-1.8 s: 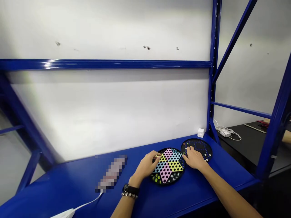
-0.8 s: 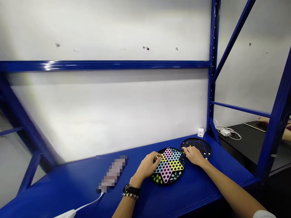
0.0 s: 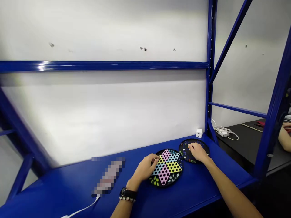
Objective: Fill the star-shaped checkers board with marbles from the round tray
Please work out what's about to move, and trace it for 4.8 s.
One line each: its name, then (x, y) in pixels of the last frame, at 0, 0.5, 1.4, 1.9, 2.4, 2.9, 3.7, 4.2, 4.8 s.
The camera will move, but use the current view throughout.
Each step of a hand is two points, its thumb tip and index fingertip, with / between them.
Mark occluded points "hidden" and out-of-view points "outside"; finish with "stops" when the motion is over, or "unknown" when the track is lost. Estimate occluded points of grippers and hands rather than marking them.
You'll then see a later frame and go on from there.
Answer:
right hand: (189, 144)/(191, 151) (190, 160)/(191, 160) (185, 158)/(185, 157) (186, 151)/(188, 153) unknown

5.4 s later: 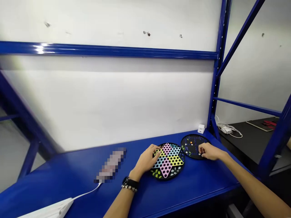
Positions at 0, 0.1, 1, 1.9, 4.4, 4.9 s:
left hand: (160, 151)/(162, 150) (160, 151)/(162, 150) (161, 152)/(162, 151) (163, 152)/(165, 151) (149, 147)/(153, 141) (151, 146)/(155, 143)
right hand: (203, 155)/(201, 155) (201, 154)/(198, 153) (183, 146)/(187, 153) (181, 142)/(187, 149) unknown

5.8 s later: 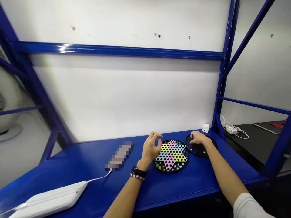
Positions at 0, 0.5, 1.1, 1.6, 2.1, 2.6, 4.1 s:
round black tray with printed game underside: (201, 145) (201, 145) (201, 145) (201, 144) (196, 131) (171, 150) (171, 156)
left hand: (159, 139)/(162, 138) (159, 139)/(162, 138) (158, 140)/(161, 139) (160, 140)/(162, 138) (160, 140)/(162, 139) (149, 133)/(158, 136) (160, 145)/(159, 146)
right hand: (190, 141)/(190, 138) (187, 137)/(185, 138) (159, 146)/(159, 148) (198, 156)/(198, 152) (197, 132)/(198, 133) (180, 130)/(180, 133) (178, 142)/(179, 144)

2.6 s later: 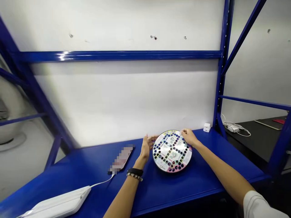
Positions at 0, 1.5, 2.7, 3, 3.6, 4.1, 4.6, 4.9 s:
round black tray with printed game underside: (172, 151) (173, 157) (177, 137) (195, 125) (200, 140) stops
left hand: (150, 135)/(159, 137) (162, 146)/(161, 148) (159, 140)/(161, 145) (165, 147)/(165, 148) stops
right hand: (182, 131)/(181, 134) (180, 143)/(181, 144) (190, 122)/(190, 127) (203, 117)/(204, 121) (185, 141)/(183, 140) (176, 145)/(176, 142) (176, 145)/(178, 145) (177, 143)/(179, 146)

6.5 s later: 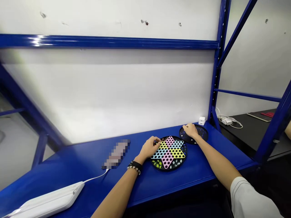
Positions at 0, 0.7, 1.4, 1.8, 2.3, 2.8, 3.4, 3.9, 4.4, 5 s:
right hand: (184, 127)/(185, 133) (178, 133)/(180, 134) (173, 137)/(179, 143) (178, 132)/(183, 138) (186, 139)/(185, 139) (186, 135)/(187, 136) (185, 138)/(189, 141) (183, 147)/(184, 142) (189, 156)/(195, 162) (190, 132)/(192, 139)

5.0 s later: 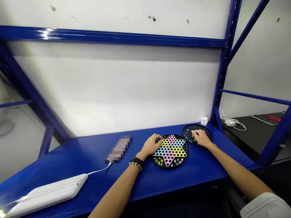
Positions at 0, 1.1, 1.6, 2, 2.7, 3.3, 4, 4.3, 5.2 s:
right hand: (192, 131)/(194, 139) (187, 140)/(188, 143) (181, 146)/(186, 146) (181, 147)/(185, 147) (183, 146)/(185, 149) (182, 147)/(184, 150) (181, 150)/(184, 151) (182, 148)/(183, 151) (182, 147)/(185, 153)

